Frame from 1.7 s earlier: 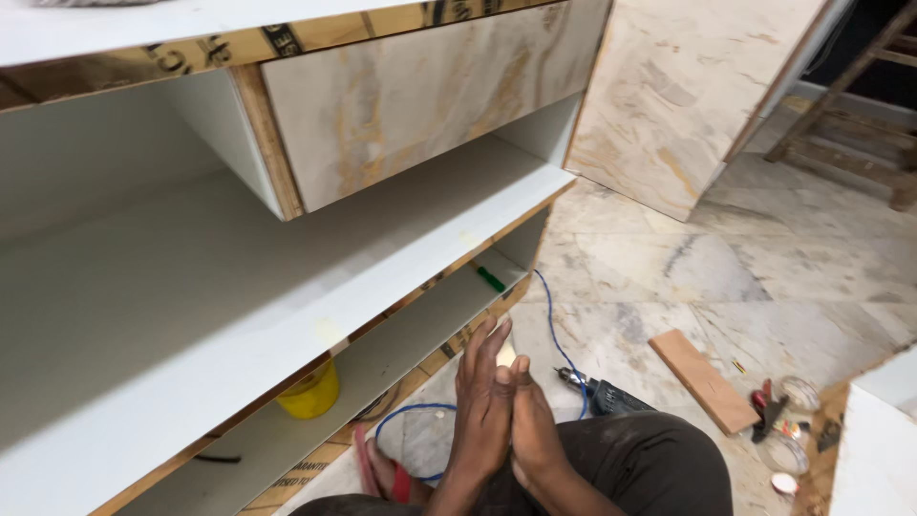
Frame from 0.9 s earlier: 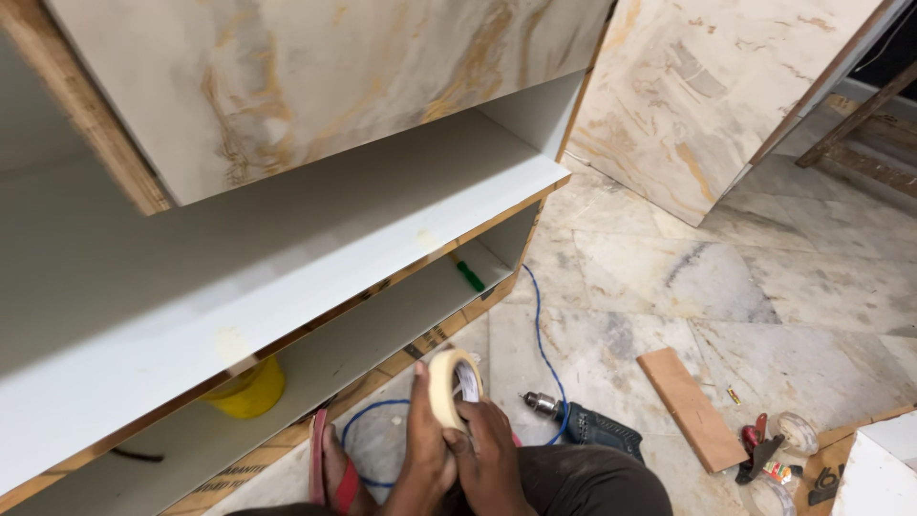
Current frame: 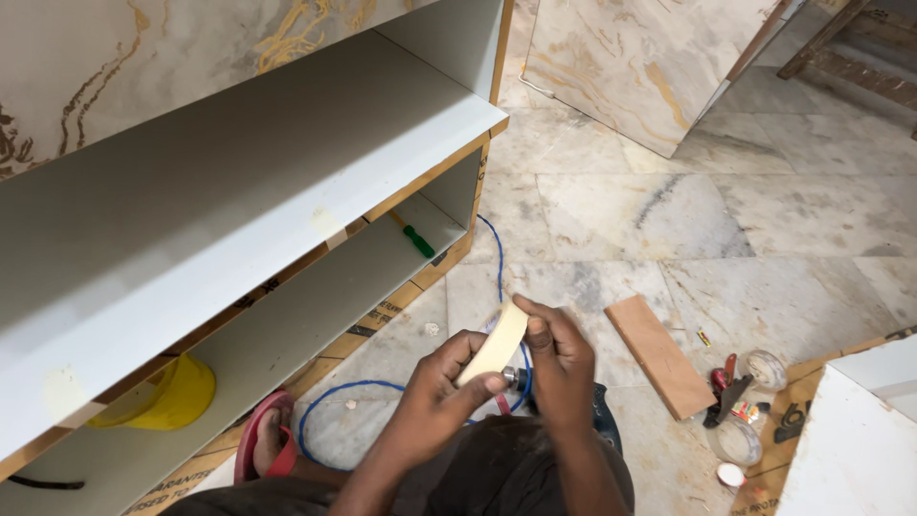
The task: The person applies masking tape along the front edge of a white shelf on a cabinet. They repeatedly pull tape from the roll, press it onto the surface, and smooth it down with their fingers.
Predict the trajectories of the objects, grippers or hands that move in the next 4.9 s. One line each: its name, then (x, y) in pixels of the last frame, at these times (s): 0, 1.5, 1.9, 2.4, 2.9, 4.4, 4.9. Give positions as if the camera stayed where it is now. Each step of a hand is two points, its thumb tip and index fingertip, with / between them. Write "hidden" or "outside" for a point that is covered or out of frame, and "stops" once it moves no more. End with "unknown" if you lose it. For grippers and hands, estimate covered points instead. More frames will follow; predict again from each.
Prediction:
roll of cream masking tape: (496, 348) (543, 273) (544, 268) (538, 260) (543, 258) (503, 196) (503, 189)
left hand: (499, 379)/(496, 370) (508, 280)/(506, 267) (516, 266)/(514, 250) (513, 254)/(510, 245) (517, 246)/(511, 236) (500, 136)/(489, 126) (503, 132)/(483, 123)
right hand: (530, 320)/(519, 299) (515, 320)/(542, 302) (518, 312)/(547, 294) (516, 305)/(544, 287) (525, 297)/(550, 278) (505, 164)/(490, 154) (506, 161)/(505, 130)

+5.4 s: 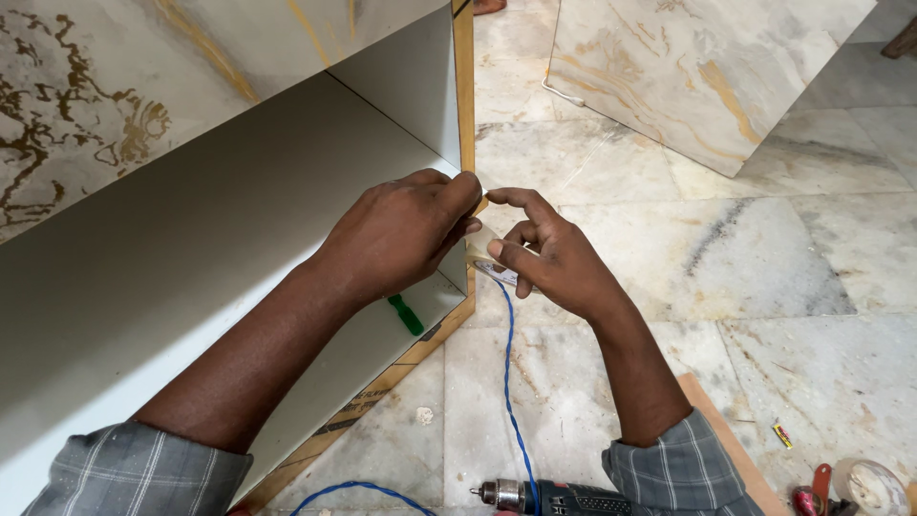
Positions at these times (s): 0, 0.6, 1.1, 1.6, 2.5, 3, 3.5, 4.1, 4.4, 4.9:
roll of cream masking tape: (497, 267) (499, 275) (523, 254) (525, 253) (508, 277) (491, 276) (496, 273) (527, 285) (501, 279) (472, 270)
left hand: (477, 225)/(453, 211) (472, 191)/(448, 181) (467, 163)/(449, 161) (464, 167)/(444, 160) (498, 194)/(458, 169) (485, 215)/(464, 173) (466, 206)/(470, 182) (468, 202)/(472, 178) (471, 203)/(474, 176) (462, 205)/(472, 179)
right hand: (487, 249)/(494, 202) (496, 243)/(499, 202) (528, 204)/(517, 210) (525, 205)/(516, 210) (506, 224)/(495, 230) (490, 220)/(480, 231) (501, 221)/(489, 229) (527, 227)/(516, 236) (503, 224)/(492, 236) (471, 203)/(456, 195)

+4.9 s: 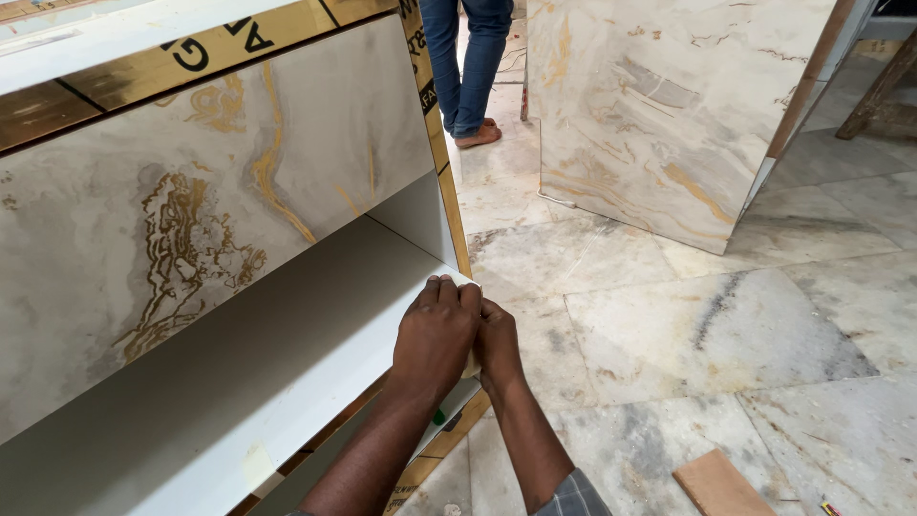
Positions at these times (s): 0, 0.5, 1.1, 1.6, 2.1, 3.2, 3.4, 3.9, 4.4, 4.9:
roll of cream masking tape: (471, 364) hidden hidden hidden (461, 338) (510, 454) (509, 457) (506, 452) (502, 470) (452, 477)
left hand: (456, 314)/(460, 294) (460, 301)/(462, 301) (458, 299)/(462, 301) (466, 298)/(468, 294) (449, 308)/(452, 295) (479, 298)/(441, 268) (477, 301)/(445, 277) (455, 327)/(441, 284) (360, 417)/(341, 364) outside/(277, 479)
right hand: (465, 310)/(452, 304) (450, 323)/(438, 311) (454, 326)/(439, 316) (438, 345)/(428, 330) (503, 320)/(483, 300) (501, 420)/(510, 406) (497, 426)/(511, 410) (495, 428)/(506, 414) (482, 447)/(498, 424) (435, 476)/(440, 431)

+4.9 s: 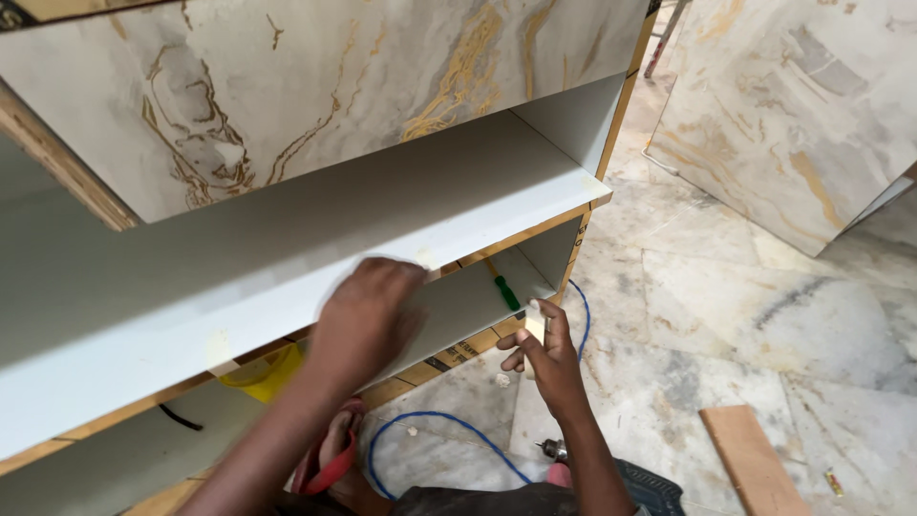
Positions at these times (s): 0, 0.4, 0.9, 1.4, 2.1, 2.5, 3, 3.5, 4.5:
roll of cream masking tape: (533, 338) (530, 351) (579, 265) (587, 260) (588, 283) (572, 287) (538, 295) (534, 284) (527, 261)
left hand: (425, 315)/(425, 278) (532, 326)/(518, 325) (573, 195)/(560, 197) (566, 187)/(554, 186) (548, 178)/(542, 174) (586, 221)/(566, 204) (562, 223)/(559, 207) (566, 215)/(564, 203) (571, 203)/(559, 186)
right hand: (523, 332)/(529, 303) (517, 353)/(521, 308) (585, 233)/(576, 228) (596, 214)/(581, 221) (592, 241)/(580, 246) (583, 247)/(570, 257) (563, 234)/(555, 226) (553, 225)/(544, 219) (574, 235)/(550, 216)

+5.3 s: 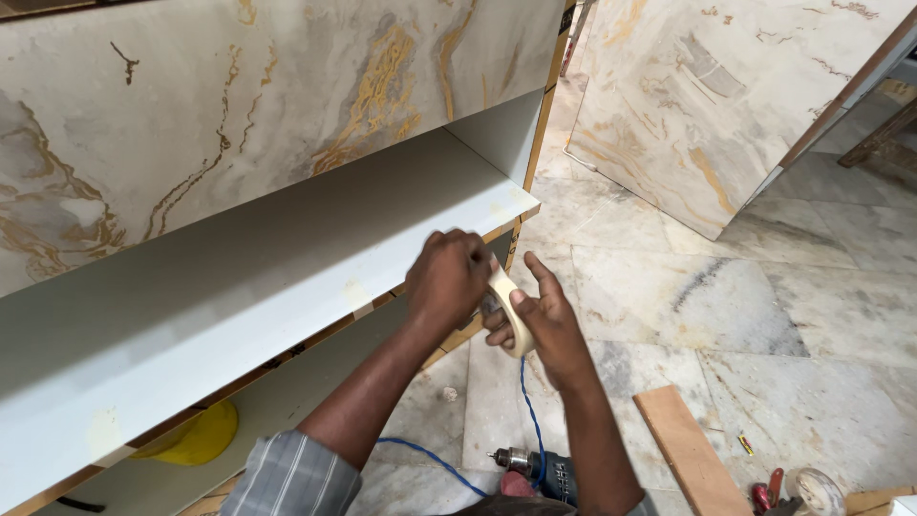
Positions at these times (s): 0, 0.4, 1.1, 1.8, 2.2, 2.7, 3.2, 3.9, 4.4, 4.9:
roll of cream masking tape: (512, 315) (509, 301) (503, 303) (477, 308) hidden hidden hidden hidden (454, 337) (465, 370)
left hand: (491, 264)/(482, 270) (475, 217)/(466, 221) (470, 219)/(446, 172) (474, 253)/(470, 229) (485, 246)/(477, 229) (485, 243)/(483, 229) (487, 241)/(483, 228) (483, 248)/(472, 230) (459, 251)/(449, 247) (460, 366)/(461, 352)
right hand: (512, 295)/(517, 263) (510, 261)/(498, 258) (508, 266)/(499, 258) (482, 272)/(472, 267) (452, 269)/(469, 241) (453, 252)/(454, 231) (473, 249)/(467, 237) (447, 268)/(444, 250) (445, 355)/(474, 291) (464, 394)/(486, 320)

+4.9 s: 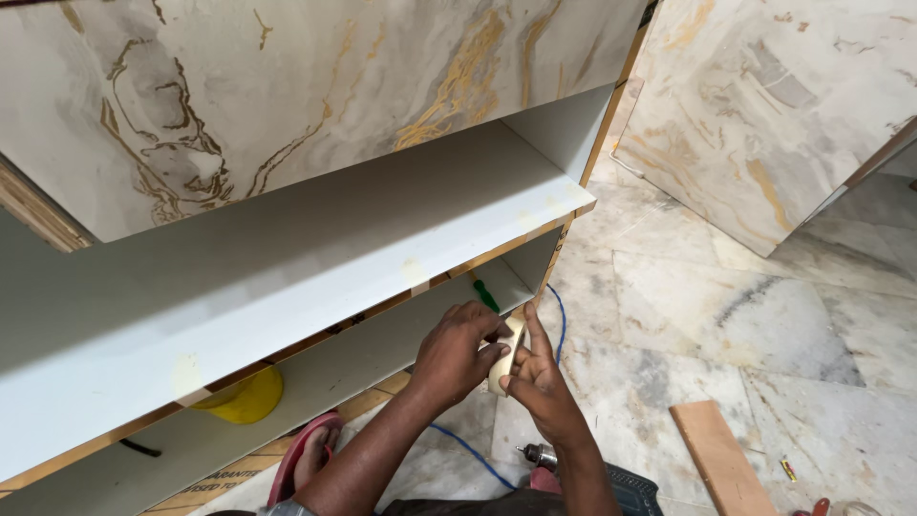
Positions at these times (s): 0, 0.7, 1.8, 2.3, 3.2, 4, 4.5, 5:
roll of cream masking tape: (506, 354) (520, 316) (530, 297) (518, 320) (493, 305) (503, 288) (509, 277) (477, 286)
left hand: (503, 350)/(504, 336) (508, 242)/(498, 244) (491, 211)/(476, 189) (499, 215)/(482, 210) (494, 257)/(495, 231) (497, 240)/(499, 232) (517, 259)/(494, 248) (536, 221)/(507, 203)
right hand: (503, 378)/(529, 308) (530, 304)/(540, 273) (546, 275)/(535, 259) (528, 291)/(518, 275) (496, 264)/(485, 263) (472, 257)/(479, 237) (518, 266)/(501, 254) (527, 252)/(497, 234)

